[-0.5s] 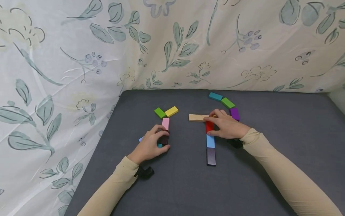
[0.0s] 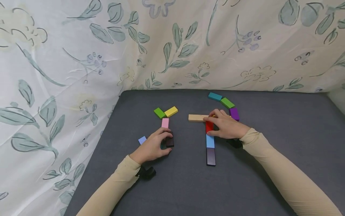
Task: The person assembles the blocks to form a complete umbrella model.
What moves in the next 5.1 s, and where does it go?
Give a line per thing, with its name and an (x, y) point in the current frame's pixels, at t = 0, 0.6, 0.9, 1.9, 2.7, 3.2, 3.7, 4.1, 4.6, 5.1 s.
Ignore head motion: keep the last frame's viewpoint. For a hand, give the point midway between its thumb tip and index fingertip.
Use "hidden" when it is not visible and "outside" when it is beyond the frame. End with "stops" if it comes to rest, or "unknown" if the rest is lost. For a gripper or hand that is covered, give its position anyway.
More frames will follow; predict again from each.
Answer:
dark brown block: (170, 139) (173, 124) (179, 116) (185, 114) stops
left hand: (173, 144) (176, 128) (182, 118) (188, 116) (188, 115) (188, 115) (188, 115) (176, 111) (176, 113) (177, 110)

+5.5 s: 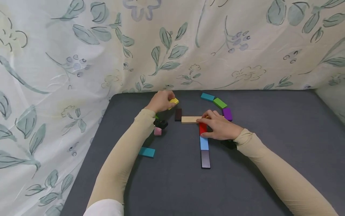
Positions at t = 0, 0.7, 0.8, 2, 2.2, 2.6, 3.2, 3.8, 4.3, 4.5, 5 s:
yellow block: (174, 103) (184, 102) stops
left hand: (176, 102) (186, 100) (187, 101) (186, 103) (186, 103) (186, 103) (185, 102) (167, 99) (155, 110) (155, 111) (157, 113)

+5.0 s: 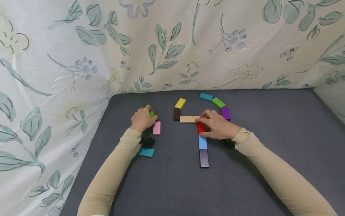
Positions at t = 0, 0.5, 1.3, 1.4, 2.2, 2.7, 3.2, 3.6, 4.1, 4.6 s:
green block: (151, 114) (155, 110) (167, 101) (170, 99) (193, 91) (194, 94) stops
left hand: (155, 113) (157, 112) (168, 102) (171, 100) (194, 92) (196, 95) (195, 96) (191, 94) (186, 97) (188, 98)

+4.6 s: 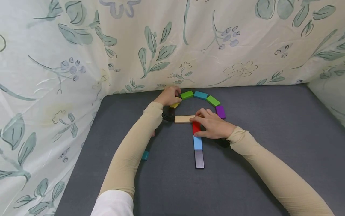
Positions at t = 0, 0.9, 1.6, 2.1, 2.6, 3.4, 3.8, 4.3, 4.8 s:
left hand: (182, 97) (175, 107) (175, 112) (175, 111) (175, 110) (175, 111) (176, 108) (179, 106) (186, 97)

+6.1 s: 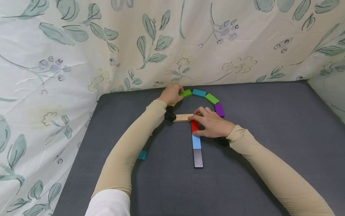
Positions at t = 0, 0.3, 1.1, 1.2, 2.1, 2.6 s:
left hand: (184, 95) (183, 92) (159, 103) (156, 107) (151, 128) unknown

